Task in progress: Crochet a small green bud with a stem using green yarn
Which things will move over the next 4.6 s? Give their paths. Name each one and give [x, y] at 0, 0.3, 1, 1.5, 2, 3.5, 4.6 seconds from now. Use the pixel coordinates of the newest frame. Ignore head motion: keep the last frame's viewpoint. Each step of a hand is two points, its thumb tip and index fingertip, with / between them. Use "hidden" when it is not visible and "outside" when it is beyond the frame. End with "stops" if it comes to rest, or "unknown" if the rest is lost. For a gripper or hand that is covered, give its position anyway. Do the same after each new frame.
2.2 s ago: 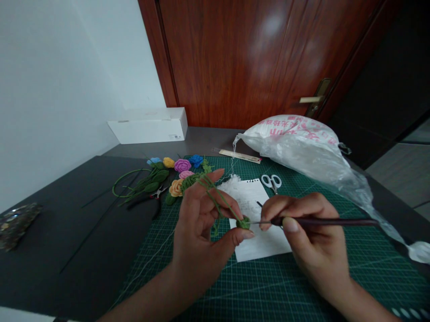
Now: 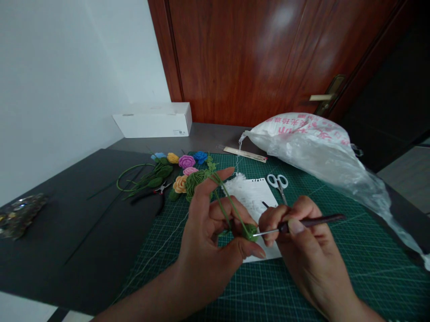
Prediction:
dark-handled crochet hook: [301, 224] [307, 230] [289, 222] [296, 219] [306, 218] [286, 225] [324, 262]
left hand: [273, 246]/[229, 177] [273, 245]/[228, 175] [271, 247]/[230, 176] [281, 247]/[235, 178] [283, 249]/[237, 179] [273, 248]/[236, 178] [263, 230]/[219, 161]
right hand: [290, 217]/[294, 230] [295, 220]/[297, 233] [281, 214]/[286, 227] [287, 208]/[295, 228] [295, 208]/[304, 229] [284, 216]/[288, 230] [283, 240]/[285, 248]

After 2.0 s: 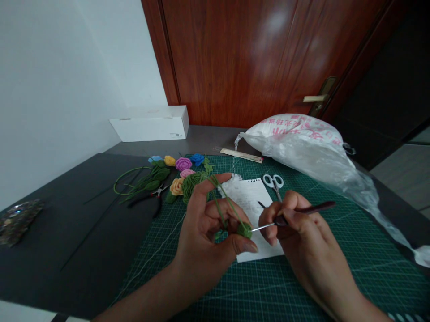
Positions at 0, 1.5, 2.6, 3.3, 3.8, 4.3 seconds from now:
dark-handled crochet hook: [294, 216] [275, 223] [309, 257] [310, 229] [317, 226] [273, 211]
small green crocheted bud: [245, 230] [247, 231] [248, 229] [241, 222] [241, 227] [243, 232]
left hand: [270, 245]/[228, 180] [262, 245]/[228, 179] [251, 228]/[212, 163] [241, 214]/[213, 159] [241, 219]/[221, 159] [246, 223]/[240, 169]
right hand: [283, 206]/[292, 226] [272, 214]/[277, 227] [272, 238]/[273, 245] [288, 223]/[286, 225] [293, 220]/[287, 222] [276, 205]/[270, 217]

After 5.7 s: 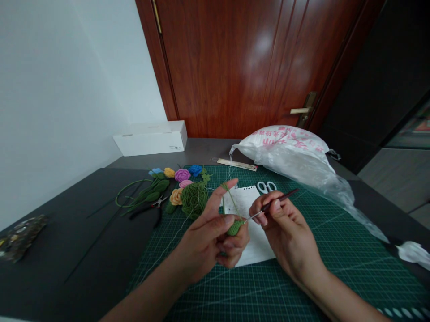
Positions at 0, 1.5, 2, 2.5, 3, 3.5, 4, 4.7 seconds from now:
dark-handled crochet hook: [271, 205] [262, 208] [262, 203] [283, 254] [259, 260] [312, 312] outside [369, 182]
small green crocheted bud: [234, 228] [243, 223] [250, 228] [255, 271] [249, 281] [249, 305] outside [284, 196]
left hand: [234, 214]/[233, 182] [247, 226]/[227, 177] [238, 209]/[232, 219] [278, 287]/[250, 226] [257, 295]/[253, 252] outside/[226, 220] outside/[257, 257] [311, 208]/[284, 149]
right hand: [273, 199]/[269, 210] [256, 204]/[257, 210] [260, 204]/[260, 208] [285, 247]/[273, 256] [262, 264]/[257, 269] [266, 294]/[279, 302] outside [304, 169]/[309, 179]

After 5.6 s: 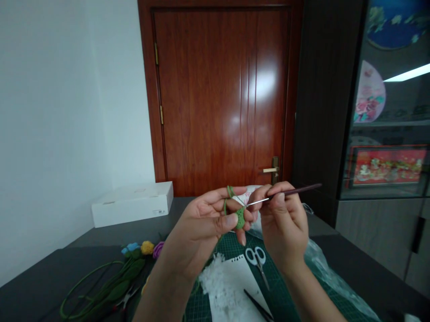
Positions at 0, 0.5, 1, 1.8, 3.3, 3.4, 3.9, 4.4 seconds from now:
dark-handled crochet hook: [285, 194] [277, 201] [283, 216] [234, 188] [268, 218] [269, 218] [280, 214] [272, 205]
small green crocheted bud: [239, 219] [241, 218] [243, 215] [202, 201] [229, 217] [230, 216] [243, 228] [236, 227]
left hand: [245, 218]/[250, 191] [250, 222]/[250, 200] [252, 219]/[242, 206] [206, 196]/[206, 192] [235, 206]/[219, 171] [238, 209]/[217, 168] [249, 226]/[230, 184] [246, 227]/[228, 179]
right hand: [275, 192]/[272, 198] [255, 197]/[264, 203] [249, 206]/[254, 206] [241, 311]/[229, 281] [239, 208]/[245, 213] [242, 208]/[248, 213] [258, 211]/[258, 213] [260, 202]/[262, 209]

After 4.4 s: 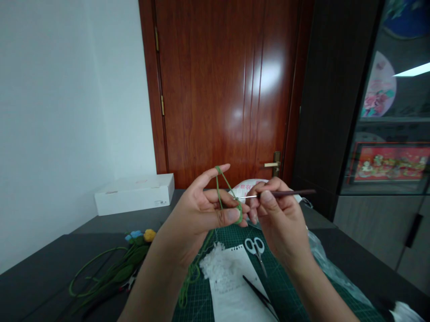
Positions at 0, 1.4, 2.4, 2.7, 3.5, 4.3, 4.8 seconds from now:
dark-handled crochet hook: [275, 195] [300, 192] [283, 196] [307, 221] [308, 239] [264, 194] [296, 215]
small green crocheted bud: [239, 216] [240, 223] [240, 216] [248, 227] [250, 231] [239, 225] [240, 233]
left hand: [249, 214]/[230, 169] [251, 224]/[249, 184] [250, 217]/[235, 172] [260, 227]/[255, 188] [260, 229]/[259, 193] [248, 223]/[234, 168] [247, 231]/[252, 181]
right hand: [263, 191]/[265, 198] [290, 189]/[286, 199] [265, 192]/[271, 200] [270, 207]/[275, 209] [268, 209]/[271, 210] [256, 186]/[256, 202] [272, 206]/[274, 209]

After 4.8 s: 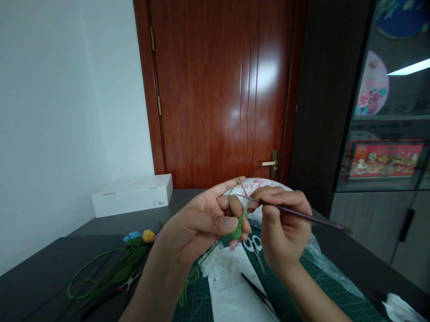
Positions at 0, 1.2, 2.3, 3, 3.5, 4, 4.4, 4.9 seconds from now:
dark-handled crochet hook: [290, 211] [299, 193] [316, 219] [317, 219] [305, 210] [276, 249] [295, 195] [276, 250]
small green crocheted bud: [236, 231] [226, 223] [236, 232] [235, 233] [235, 235] [231, 238] [227, 241] [224, 240]
left hand: [243, 228]/[249, 179] [232, 225]/[226, 165] [246, 205]/[237, 170] [247, 206]/[237, 169] [250, 210]/[235, 165] [255, 217]/[232, 171] [248, 217]/[244, 173] [255, 211]/[232, 168]
right hand: [268, 203]/[269, 206] [283, 184]/[285, 194] [275, 203]/[277, 211] [274, 203]/[275, 212] [266, 198]/[269, 211] [251, 209]/[250, 215] [288, 194]/[284, 201] [251, 206]/[254, 209]

